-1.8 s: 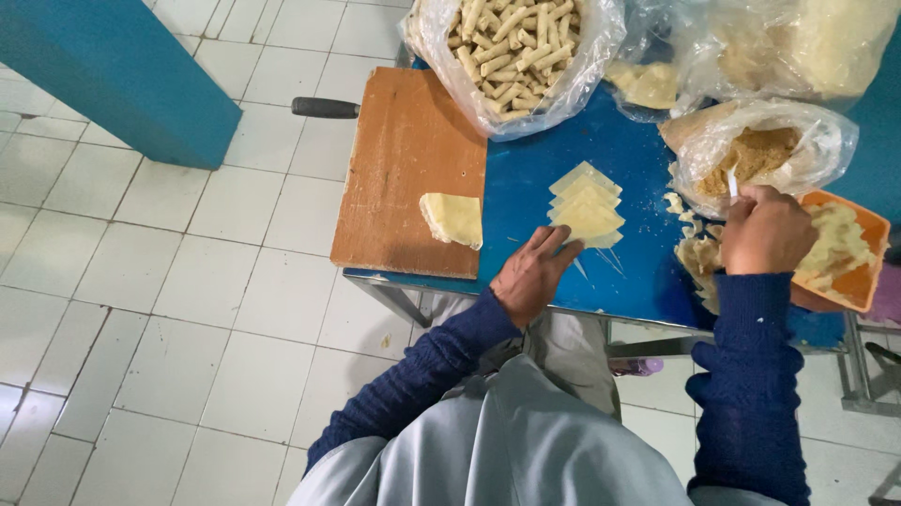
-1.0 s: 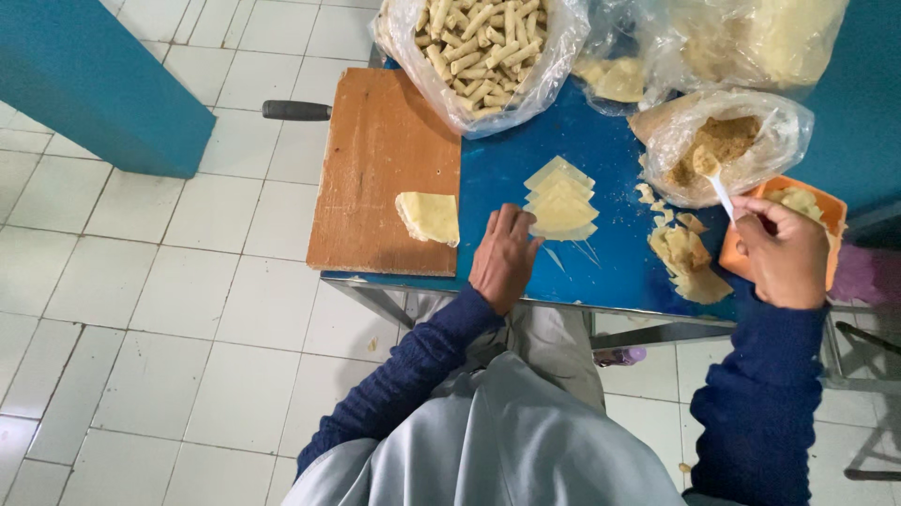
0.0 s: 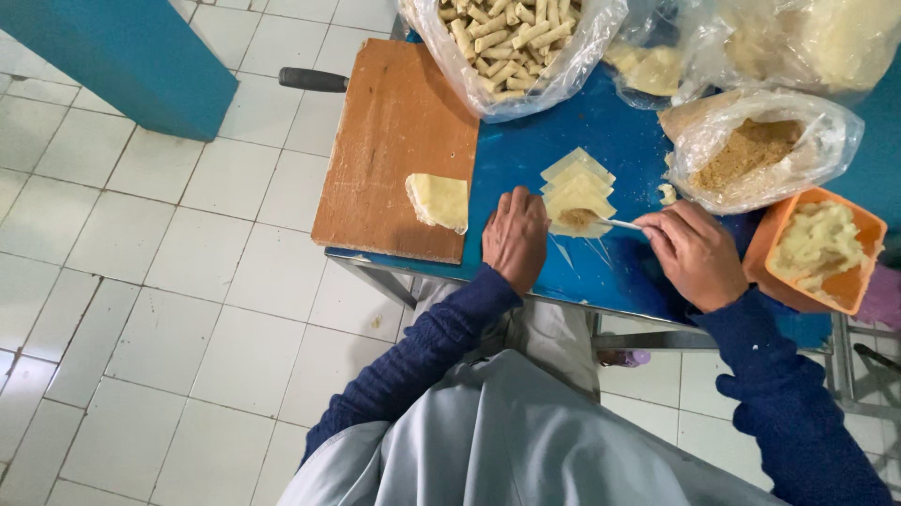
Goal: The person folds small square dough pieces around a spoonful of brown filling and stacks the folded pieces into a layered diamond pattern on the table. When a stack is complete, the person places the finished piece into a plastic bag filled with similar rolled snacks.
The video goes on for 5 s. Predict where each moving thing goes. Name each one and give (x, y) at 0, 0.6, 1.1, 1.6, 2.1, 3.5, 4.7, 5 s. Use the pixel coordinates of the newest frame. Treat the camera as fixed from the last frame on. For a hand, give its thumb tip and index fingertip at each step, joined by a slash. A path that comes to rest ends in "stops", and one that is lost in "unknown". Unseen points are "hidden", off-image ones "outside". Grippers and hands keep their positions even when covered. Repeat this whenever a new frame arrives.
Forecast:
white plastic spoon: (602, 221) (602, 214) (611, 202) (737, 182) (728, 178) stops
dough wrapper with brown filling: (579, 214) (579, 214) (581, 217) (584, 212) (585, 211) (580, 209) (575, 188) (575, 185)
left hand: (545, 221)/(539, 213) (548, 213)/(547, 211) (551, 214)/(554, 200) (562, 234)/(564, 208) (560, 222)/(567, 203) (574, 210)/(567, 210) (549, 244)/(567, 221) (552, 244)/(569, 225)
right hand: (648, 231)/(643, 223) (638, 222)/(639, 217) (653, 220)/(649, 213) (738, 204)/(739, 184) (603, 251)/(606, 231) (581, 223)/(589, 211) (605, 202)/(582, 170) (588, 195)/(581, 149)

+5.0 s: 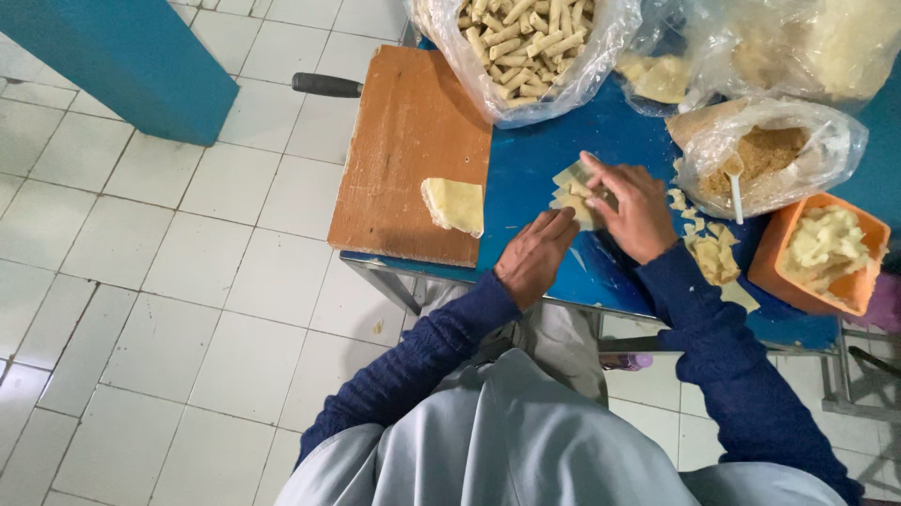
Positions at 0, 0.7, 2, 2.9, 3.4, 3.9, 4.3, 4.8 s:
white plastic spoon: (735, 184) (732, 178) (609, 209) (743, 186) (747, 176) stops
left hand: (558, 248)/(575, 229) (567, 228)/(555, 205) (564, 217)/(559, 205) (572, 229)/(576, 201) (565, 212)/(576, 197) (568, 217)/(578, 200) (578, 235)/(582, 204) (579, 213)/(580, 206)
right hand: (593, 200)/(587, 155) (730, 196)/(748, 194) (640, 228)/(628, 216) (769, 225)/(768, 216) (634, 234)/(623, 223) (618, 219)/(621, 211) (614, 221)/(604, 206) (601, 206)/(598, 198)

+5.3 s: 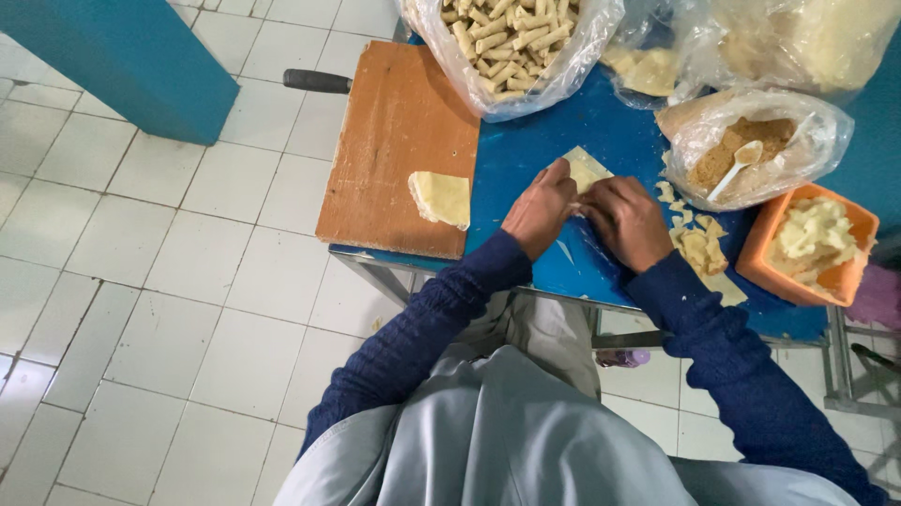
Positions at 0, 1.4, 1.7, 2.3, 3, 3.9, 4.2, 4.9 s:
white plastic spoon: (736, 167) (736, 167) (736, 167) (733, 172) (744, 163) (736, 181) (624, 241) (575, 251)
layered diamond of dough squares: (584, 167) (584, 167) (584, 167) (584, 167) (620, 203) (566, 227) (569, 220) (569, 220)
dough wrapper with brown filling: (579, 204) (572, 179) (573, 179) hidden hidden hidden hidden hidden
left hand: (573, 208)/(567, 201) (548, 229)/(563, 202) (550, 228)/(564, 205) (563, 178)/(547, 161) (613, 183)/(603, 177) (532, 246)/(537, 210) (532, 249)/(538, 223) (548, 240)/(550, 214)
right hand: (584, 209)/(587, 199) (601, 186)/(571, 150) (583, 191)/(568, 148) (772, 144)/(758, 148) (747, 194)/(754, 177) (752, 215)/(746, 193) (656, 276)/(643, 250) (626, 296)/(603, 265)

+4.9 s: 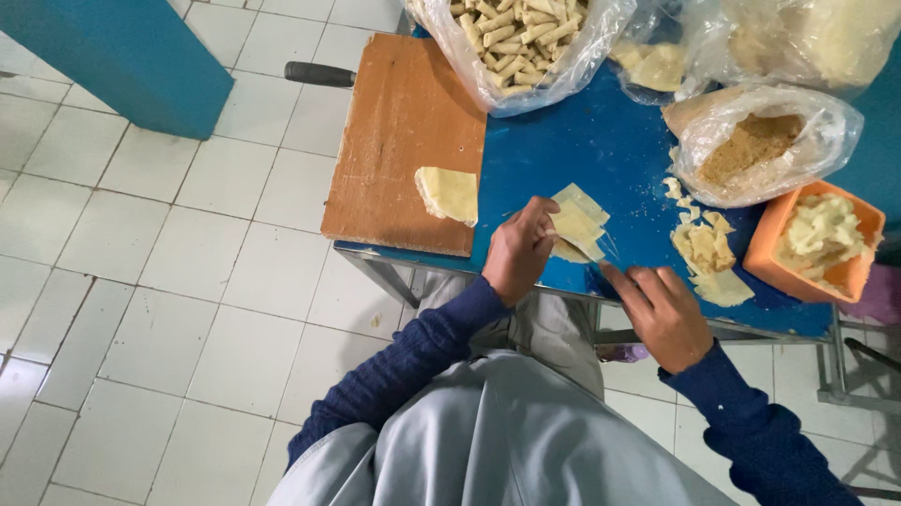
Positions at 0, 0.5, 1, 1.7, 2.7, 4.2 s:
white plastic spoon: (580, 247) (788, 151) (767, 144) stops
dough wrapper with brown filling: (573, 245) (576, 242) (575, 243) (565, 248) (563, 238) (566, 206)
left hand: (552, 236)/(553, 210) (550, 251)/(560, 226) (549, 251)/(555, 230) (559, 270)/(565, 234) (559, 236)/(558, 232) (551, 260)/(560, 241)
right hand: (630, 293)/(607, 261) (797, 196)/(799, 169) (599, 263)/(608, 253) (583, 257)/(580, 249) (573, 248)/(574, 236) (569, 212)/(565, 164)

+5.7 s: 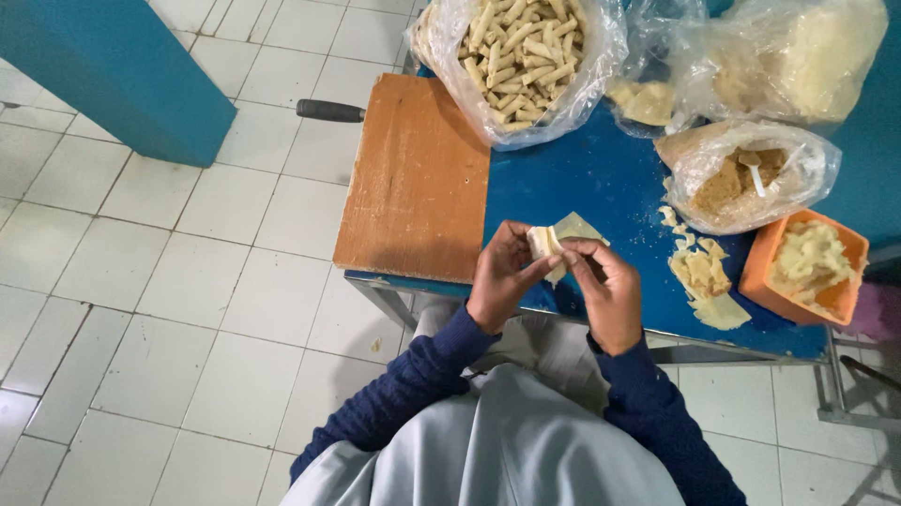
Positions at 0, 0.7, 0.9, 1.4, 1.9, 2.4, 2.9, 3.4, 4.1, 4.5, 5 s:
thick stack of dough wrappers: (545, 245) (528, 249) (511, 237) (545, 250) (548, 257) (520, 242) (554, 255) (532, 246) (530, 250) (565, 273) (578, 282)
thin square dough sheet: hidden (628, 244) (571, 247) (580, 255) hidden hidden hidden hidden hidden hidden hidden
thin square dough sheet: hidden hidden hidden hidden (591, 253) (575, 258) (576, 265) (577, 272) hidden hidden hidden
thin square dough sheet: hidden hidden hidden hidden hidden hidden hidden (626, 246) (571, 277) hidden hidden
left hand: (554, 255)/(541, 236) (518, 246)/(515, 243) (503, 238)/(499, 232) (535, 245)/(535, 245) (535, 249)/(536, 247) (503, 234)/(511, 235) (539, 249)/(543, 250) (508, 235)/(509, 239) (515, 249)/(499, 242) (548, 272)/(531, 248) (587, 283)/(567, 252)
right hand: (569, 254)/(563, 247) (653, 241)/(647, 238) (592, 263)/(588, 254) (569, 272)/(580, 250) (613, 261)/(603, 256) (576, 280)/(575, 270) (564, 273)/(579, 255) (648, 257)/(648, 255) (563, 300)/(561, 287) (590, 276)/(587, 272) (601, 271)/(611, 272)

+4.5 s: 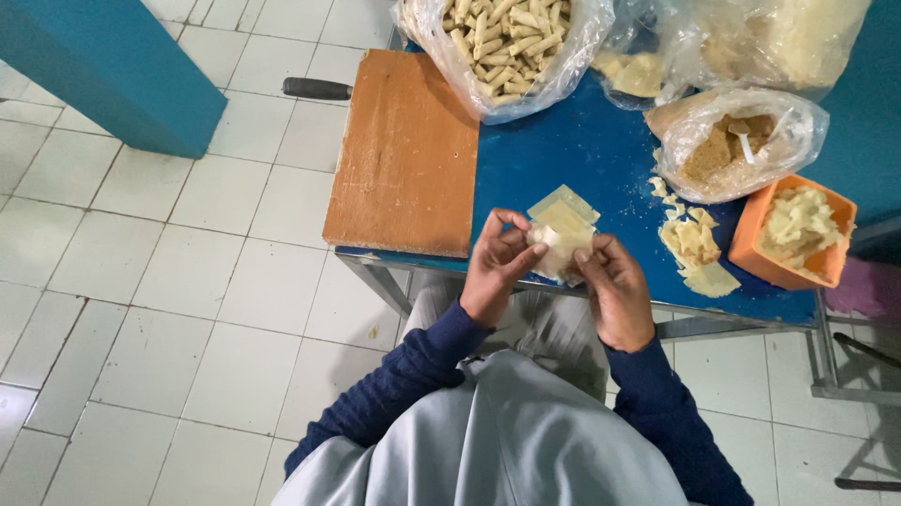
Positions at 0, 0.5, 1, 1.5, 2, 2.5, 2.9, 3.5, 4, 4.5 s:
thick stack of dough wrappers: (558, 249) (570, 257) (632, 273) (639, 257) (642, 268) stops
left hand: (541, 249)/(523, 226) (579, 260)/(559, 229) (634, 264)/(633, 254) (635, 263)/(645, 246) (573, 265)/(584, 250) (525, 269)/(535, 254) (539, 281)/(547, 246) (549, 294)/(553, 253) (556, 296)/(550, 262) (543, 292)/(550, 256)
right hand: (582, 253)/(580, 249) (593, 247)/(603, 248) (680, 263)/(693, 253) (664, 253)/(690, 239) (800, 296)/(821, 280) (802, 290)/(827, 293) (639, 272)/(614, 245) (623, 265)/(569, 242) (617, 245)/(567, 217) (621, 269)/(566, 247)

